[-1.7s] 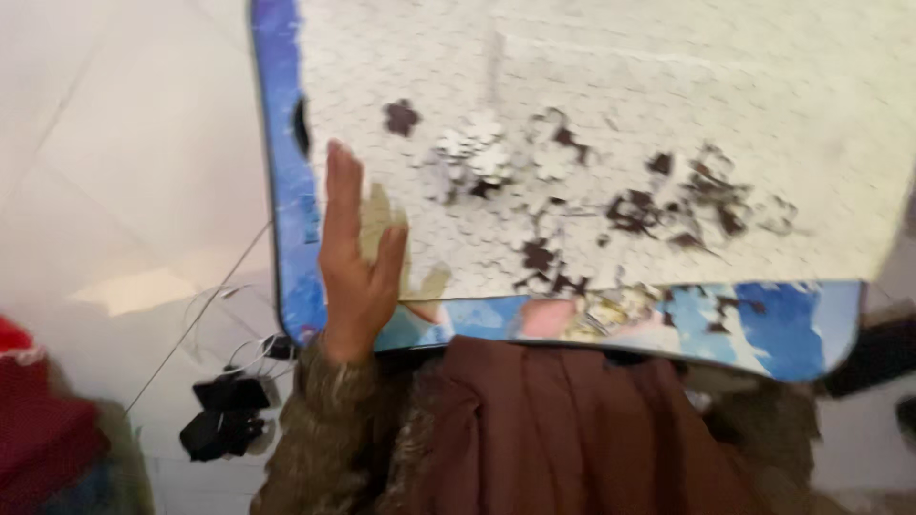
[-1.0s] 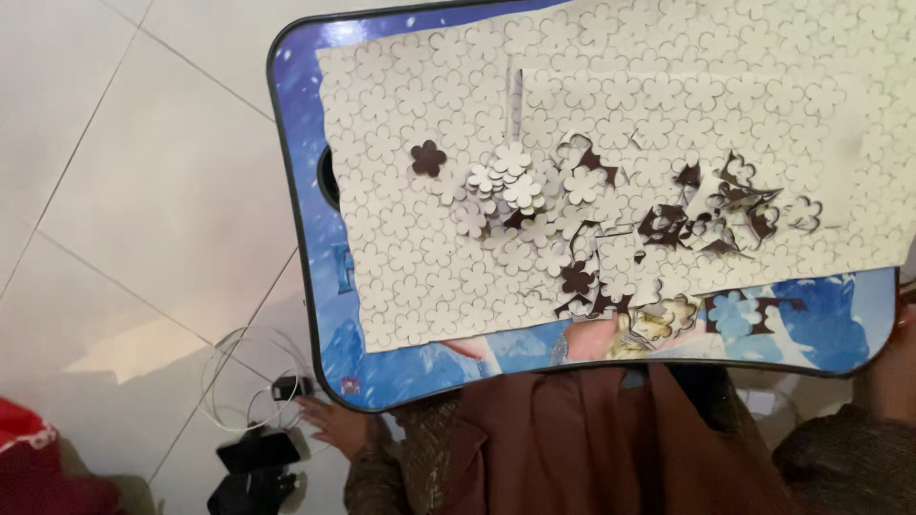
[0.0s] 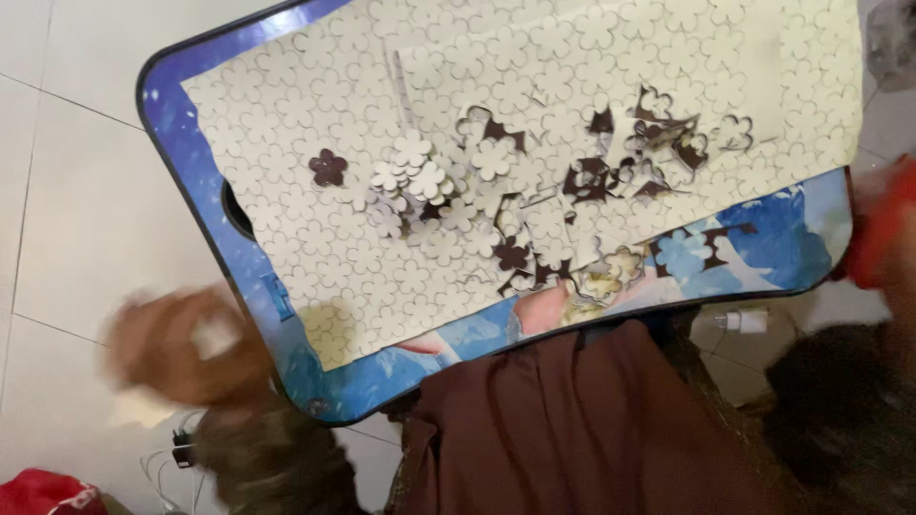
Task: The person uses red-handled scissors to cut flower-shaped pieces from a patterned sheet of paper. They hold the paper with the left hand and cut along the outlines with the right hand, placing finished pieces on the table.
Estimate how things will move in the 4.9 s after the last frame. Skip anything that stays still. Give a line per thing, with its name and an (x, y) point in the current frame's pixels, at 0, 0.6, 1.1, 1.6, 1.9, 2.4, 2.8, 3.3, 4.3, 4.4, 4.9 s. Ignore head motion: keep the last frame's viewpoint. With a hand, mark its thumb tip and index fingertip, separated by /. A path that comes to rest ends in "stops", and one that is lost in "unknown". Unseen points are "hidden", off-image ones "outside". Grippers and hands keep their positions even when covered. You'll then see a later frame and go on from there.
red-handled scissors: (879, 222) (704, 185) (656, 251) (622, 224) (628, 225) (633, 238) (629, 245) (635, 253) (632, 267) stops
small flower-patterned paper piece: (215, 338) (352, 230) (504, 110) (616, 133) (611, 124) (620, 140) (598, 171) (611, 189) (601, 220) stops
left hand: (222, 294)/(220, 294) (548, 228)/(534, 216) (481, 163)/(456, 129) (573, 199)/(569, 157) (596, 208)/(591, 167) (584, 218)/(582, 180) (571, 209)/(524, 135) (583, 226)/(519, 133) (562, 228)/(494, 135) (561, 227)/(492, 133) (570, 232)/(519, 156)
right hand: (828, 183)/(894, 155) (669, 235)/(703, 186) (670, 325)/(615, 247) (648, 299)/(583, 222) (648, 297)/(593, 207) (663, 302)/(598, 259) (658, 315)/(602, 274) (673, 326)/(597, 259) (669, 341)/(624, 294) (663, 340)/(628, 294) (666, 329)/(601, 284)

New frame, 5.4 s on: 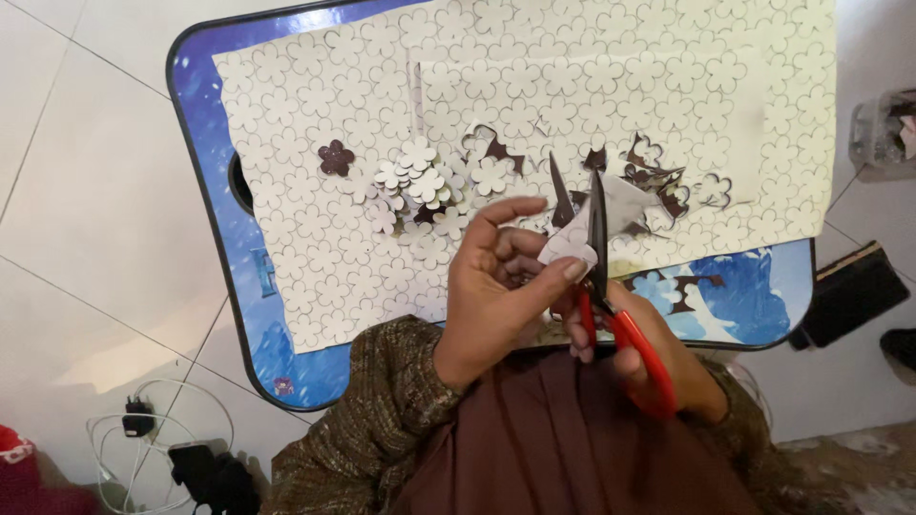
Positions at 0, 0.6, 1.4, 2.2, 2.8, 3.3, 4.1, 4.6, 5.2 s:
small flower-patterned paper piece: (584, 233) (586, 232) (597, 243) (595, 244) (582, 253) (576, 246) (574, 249) (563, 243) (567, 246)
left hand: (566, 265)/(543, 206) (575, 262)/(576, 268) (584, 269)/(585, 226) (578, 271)/(578, 227) (561, 262)/(552, 208) (554, 249)/(512, 175) (573, 264)/(538, 183) (558, 259)/(521, 182) (562, 265)/(525, 185)
right hand: (640, 355)/(559, 302) (628, 358)/(563, 276) (648, 358)/(576, 259) (642, 350)/(573, 268) (642, 351)/(576, 309) (639, 349)/(582, 318) (653, 354)/(575, 305) (646, 351)/(583, 322) (642, 355)/(577, 306)

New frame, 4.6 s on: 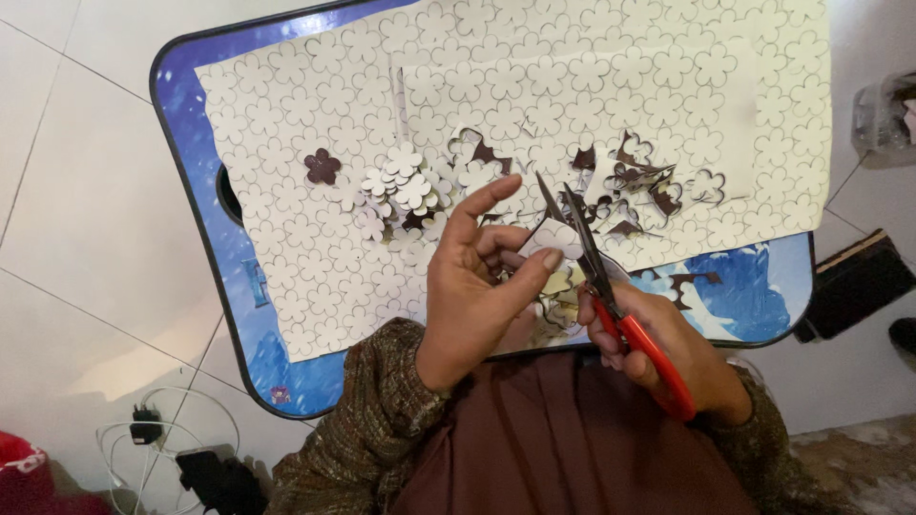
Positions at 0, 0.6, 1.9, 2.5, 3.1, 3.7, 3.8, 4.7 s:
small flower-patterned paper piece: (555, 243) (559, 247) (552, 253) (565, 256) (563, 254) (566, 263) (563, 263) (535, 255)
left hand: (551, 260)/(511, 183) (554, 266)/(515, 185) (545, 266)/(505, 187) (564, 269)/(555, 272) (563, 264)/(557, 244) (569, 270)/(563, 239) (564, 271)/(555, 235) (533, 253)/(519, 214)
right hand: (640, 352)/(579, 321) (636, 356)/(573, 306) (634, 361)/(567, 317) (625, 368)/(553, 300) (624, 364)/(559, 288) (635, 360)/(566, 301) (636, 359)/(570, 309) (616, 360)/(580, 334)

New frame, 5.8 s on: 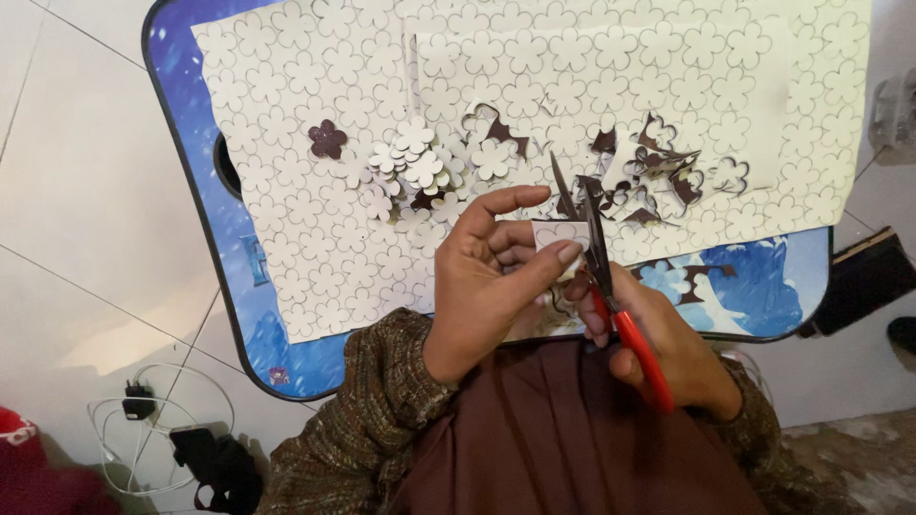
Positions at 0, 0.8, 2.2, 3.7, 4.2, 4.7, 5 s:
small flower-patterned paper piece: (561, 240) (557, 227) (551, 238) (582, 245) (582, 254) (572, 253) (564, 244)
left hand: (564, 250)/(545, 192) (548, 234)/(515, 173) (546, 242)/(514, 168) (578, 262)/(570, 235) (581, 258)/(577, 226) (572, 256)/(564, 215) (561, 252)/(549, 205)
right hand: (618, 354)/(572, 287) (617, 353)/(584, 312) (623, 368)/(595, 325) (637, 354)/(572, 293) (642, 357)/(571, 266) (641, 346)/(574, 301) (638, 348)/(579, 312)

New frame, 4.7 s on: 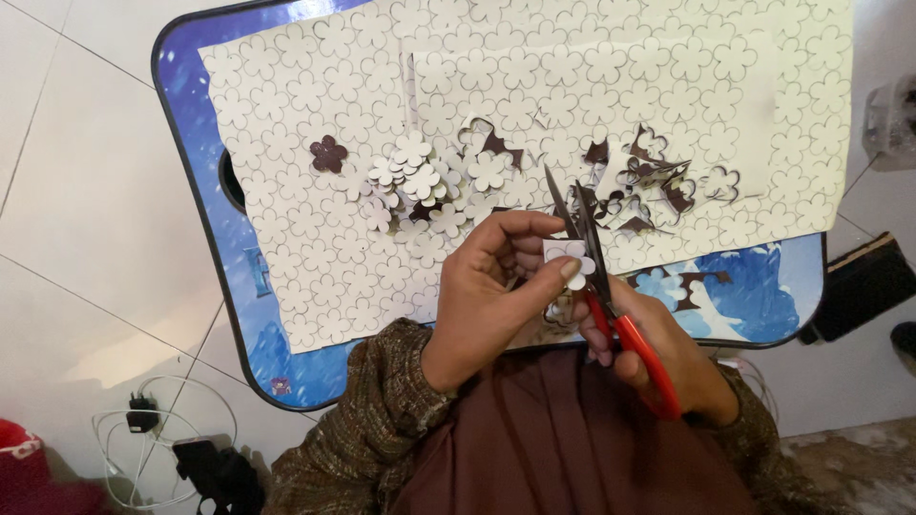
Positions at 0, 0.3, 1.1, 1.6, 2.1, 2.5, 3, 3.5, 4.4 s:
small flower-patterned paper piece: (568, 262) (560, 253) (547, 243) (558, 247) (556, 248) (552, 246) (565, 250) (559, 257) (573, 254)
left hand: (568, 265)/(559, 225) (557, 261)/(545, 216) (546, 246)/(516, 192) (563, 263)/(536, 200) (560, 263)/(529, 197) (547, 257)/(512, 189) (561, 265)/(530, 197) (558, 269)/(524, 191) (568, 267)/(539, 196)
right hand: (637, 353)/(572, 309) (634, 355)/(578, 320) (616, 357)/(583, 330) (626, 360)/(568, 298) (628, 362)/(581, 318) (625, 365)/(587, 327) (629, 367)/(577, 305) (630, 373)/(581, 319) (635, 364)/(562, 289)

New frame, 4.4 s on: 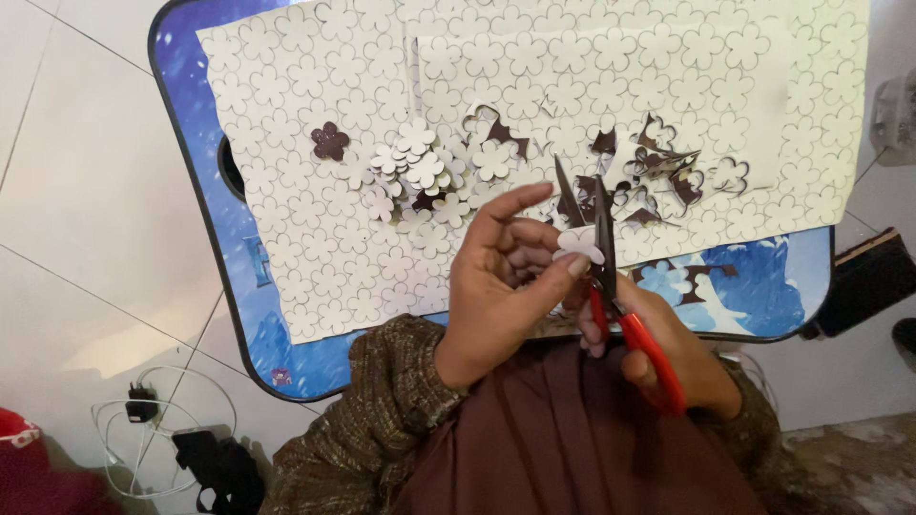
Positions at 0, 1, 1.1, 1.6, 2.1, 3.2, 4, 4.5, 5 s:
small flower-patterned paper piece: (578, 246) (586, 241) (586, 241) (585, 237) (587, 248) (565, 244) (572, 244) (569, 242) (559, 237)
left hand: (573, 259)/(544, 187) (583, 256)/(574, 248) (582, 259)/(574, 248) (574, 248)/(567, 219) (576, 261)/(576, 225) (545, 240)/(527, 189) (575, 259)/(544, 184) (568, 256)/(536, 181) (555, 245)/(519, 175)
right hand: (641, 358)/(566, 282) (631, 359)/(565, 281) (627, 357)/(567, 276) (627, 352)/(569, 270) (644, 357)/(569, 266) (647, 356)/(591, 325) (638, 359)/(573, 270) (640, 357)/(584, 303) (633, 361)/(593, 321)

